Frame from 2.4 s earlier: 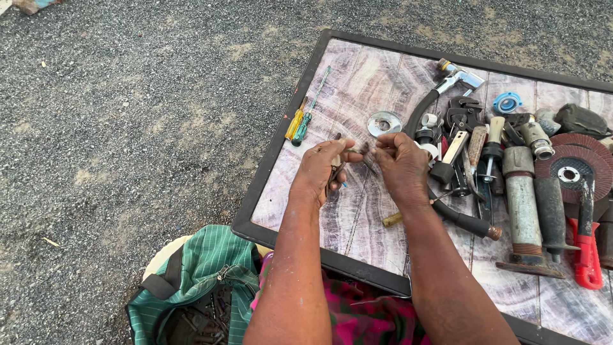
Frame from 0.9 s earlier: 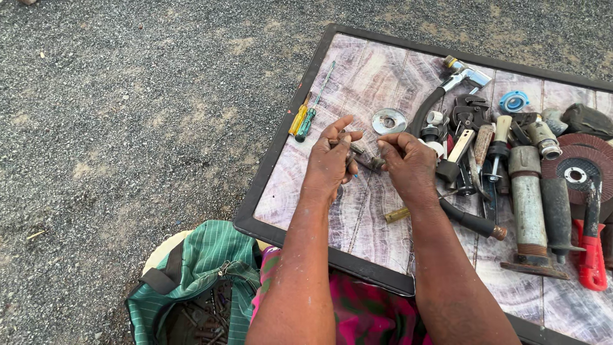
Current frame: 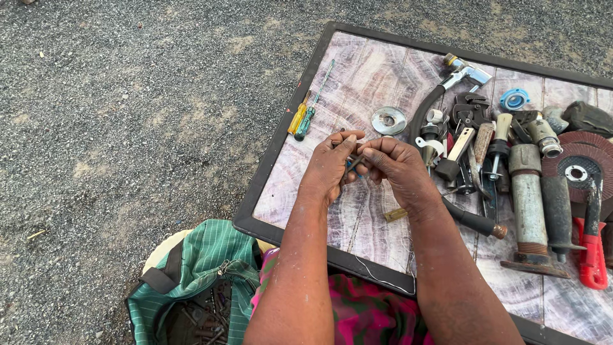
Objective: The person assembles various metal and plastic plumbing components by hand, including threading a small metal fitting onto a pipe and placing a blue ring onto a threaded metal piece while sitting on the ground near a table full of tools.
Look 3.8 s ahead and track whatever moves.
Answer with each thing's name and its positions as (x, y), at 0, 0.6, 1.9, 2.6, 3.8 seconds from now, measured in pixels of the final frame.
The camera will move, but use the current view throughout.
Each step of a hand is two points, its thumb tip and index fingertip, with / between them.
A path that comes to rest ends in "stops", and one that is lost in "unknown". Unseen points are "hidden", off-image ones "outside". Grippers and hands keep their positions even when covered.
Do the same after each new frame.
blue plastic cap: hidden hidden (344, 157) (347, 155) (360, 145)
small rusty screw: (327, 139) (323, 138) (342, 134) (333, 137) hidden
left hand: (352, 136)/(362, 135) (332, 127)/(335, 132) (336, 140)/(340, 131) (340, 142)/(341, 128) (333, 128)/(333, 119)
right hand: (369, 150)/(361, 151) (380, 146)/(370, 143) (379, 143)/(380, 139) (356, 162)/(356, 149) (348, 162)/(354, 158)

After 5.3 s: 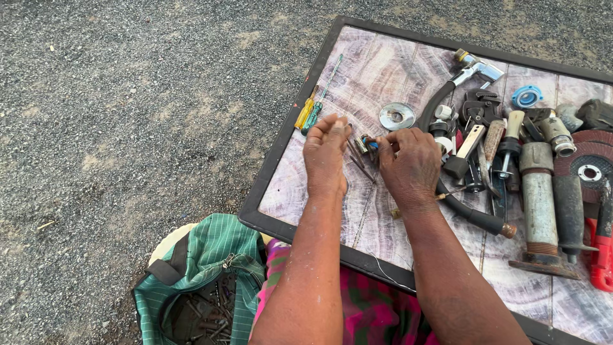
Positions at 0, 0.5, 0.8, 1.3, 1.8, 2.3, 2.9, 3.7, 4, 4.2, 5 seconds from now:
left hand: (340, 124)/(337, 118) (323, 131)/(320, 124) (279, 252)/(283, 257) (238, 269)/(210, 260) (224, 262)/(204, 255) (216, 269)/(209, 263) (208, 272)/(201, 283) (227, 280)/(198, 287) (229, 283)/(209, 284) (221, 285)/(205, 286) (214, 284)/(209, 280)
right hand: (377, 142)/(387, 145) (364, 151)/(375, 150) (361, 174)/(368, 171) (364, 177)/(371, 176) (364, 181)/(370, 180) stops

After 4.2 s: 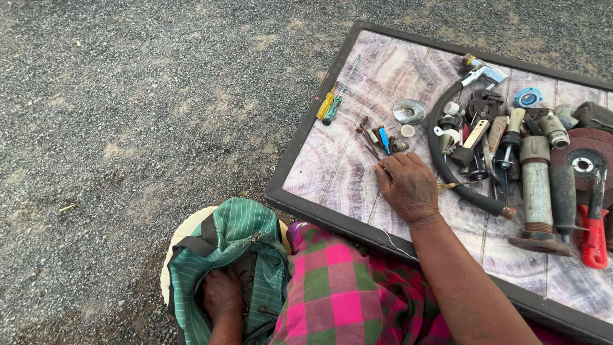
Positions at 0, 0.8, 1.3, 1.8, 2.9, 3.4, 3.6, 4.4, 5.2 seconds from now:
thin purple pin: hidden hidden hidden hidden (371, 140) (374, 141) (374, 143) (389, 152) (391, 155)
long grey bolt: hidden hidden hidden (257, 244) (346, 172) (348, 176) (349, 177) (345, 168) (352, 175)
left hand: (232, 269)/(217, 270) (226, 268)/(220, 265) (218, 276)/(223, 271) (265, 204)/(279, 203) (365, 133)/(376, 133) (364, 126)/(374, 140) (366, 127)/(376, 140) (343, 118)/(353, 136) (358, 123)/(376, 132)
right hand: (375, 169)/(382, 168) (377, 170)/(383, 168) (378, 170)/(384, 168) (382, 161)/(388, 161) (402, 136)/(401, 132) (390, 139)/(387, 135) (384, 143)/(379, 142) (393, 150)/(392, 143) (377, 146)/(377, 135)

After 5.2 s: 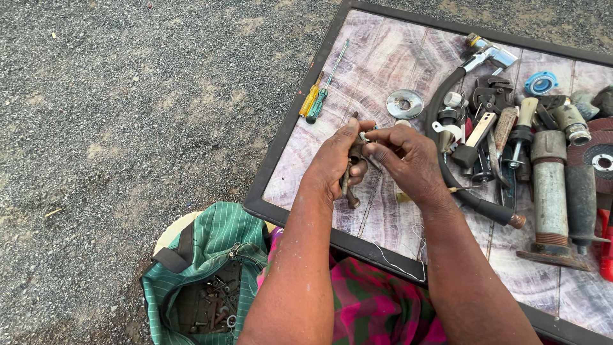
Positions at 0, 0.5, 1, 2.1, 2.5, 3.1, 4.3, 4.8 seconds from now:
rusty pipe coupling: (356, 150) (355, 148) (350, 147) (380, 135) (386, 132) (358, 156) (353, 180) (353, 180)
thick rusty hex bolt: (351, 197) (348, 199) (350, 197) (351, 190) (346, 182) (349, 176) (349, 173) (340, 168)
long grey bolt: (345, 180) (344, 180) (341, 174) (342, 168) (332, 164) (331, 160) (373, 135) (361, 156)
short dark bolt: hidden hidden hidden hidden hidden hidden (332, 142) (317, 140)
left hand: (350, 120)/(372, 129) (347, 117)/(375, 131) (336, 116)/(368, 123) (334, 112)/(360, 111) (311, 110)/(339, 111) (295, 115)/(325, 113) (310, 113)/(336, 117) (288, 114)/(318, 116)
right hand: (372, 147)/(372, 134) (391, 134)/(389, 129) (393, 135)/(399, 127) (393, 136)/(380, 134) (387, 134)/(384, 118) (360, 153)/(366, 133) (386, 137)/(378, 131) (362, 150)/(365, 138)

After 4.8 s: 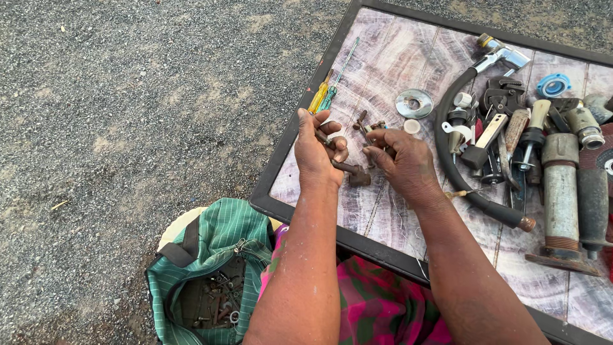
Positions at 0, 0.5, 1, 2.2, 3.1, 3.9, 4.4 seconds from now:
thick rusty hex bolt: (348, 168) (349, 165) (367, 145) (370, 151) stops
short dark bolt: (325, 139) (329, 137) hidden (354, 148) stops
left hand: (296, 113)/(325, 115) (303, 112)/(329, 113) (340, 126)/(334, 110) (271, 276)/(277, 267) (226, 254)/(224, 246) (235, 250)/(230, 242) (246, 275)/(221, 258)
right hand: (369, 150)/(373, 138) (359, 178)/(355, 165) (372, 155)/(382, 148) (389, 201)/(394, 175) (409, 190)/(417, 180) stops

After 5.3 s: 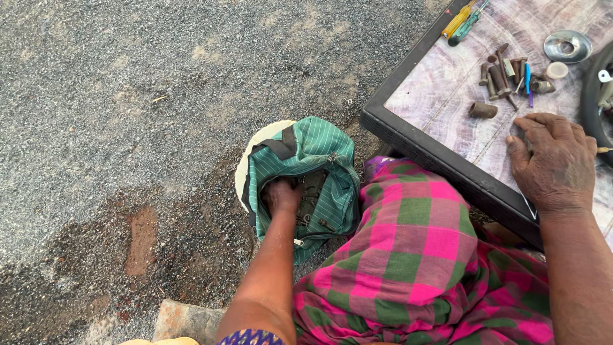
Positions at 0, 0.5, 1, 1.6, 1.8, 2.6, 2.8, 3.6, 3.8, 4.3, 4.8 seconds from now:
metal drill bit: hidden hidden hidden (297, 186) (292, 177) (332, 145) (408, 116) (484, 109) (486, 107) (455, 94) (495, 105)
bent rusty rod: hidden hidden hidden hidden (284, 227) (354, 167) (428, 141) (499, 126) (501, 122) (500, 101) (540, 86)
left hand: (303, 186)/(292, 183) (305, 187)/(291, 178) (294, 184)/(289, 179) (299, 189)/(301, 180) (294, 185)/(298, 175) (337, 152)/(338, 142) (414, 126)/(417, 113) (491, 102)/(490, 91) (489, 92)/(481, 84) (490, 91)/(480, 81) (483, 70)/(478, 67)
right hand: (513, 144)/(522, 134) (511, 143)/(521, 134) (509, 141)/(521, 133) (514, 146)/(522, 136) (513, 148)/(524, 136) (513, 142)/(527, 126) (513, 132)/(520, 116) (552, 103)/(556, 96) (548, 97)/(551, 95) (510, 109)/(514, 98) (544, 97)/(557, 93)

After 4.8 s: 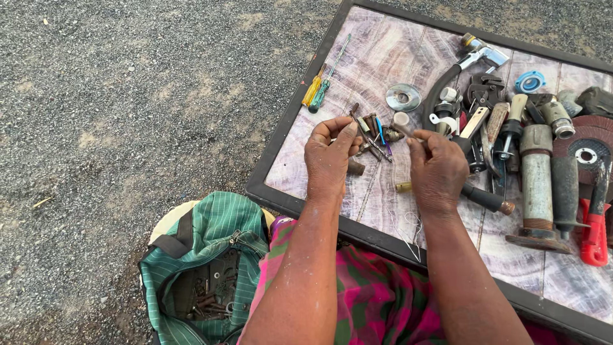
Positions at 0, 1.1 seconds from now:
left hand: (352, 126)/(349, 122) (223, 286)/(207, 268)
right hand: (409, 140)/(417, 136) (411, 153)/(410, 153)

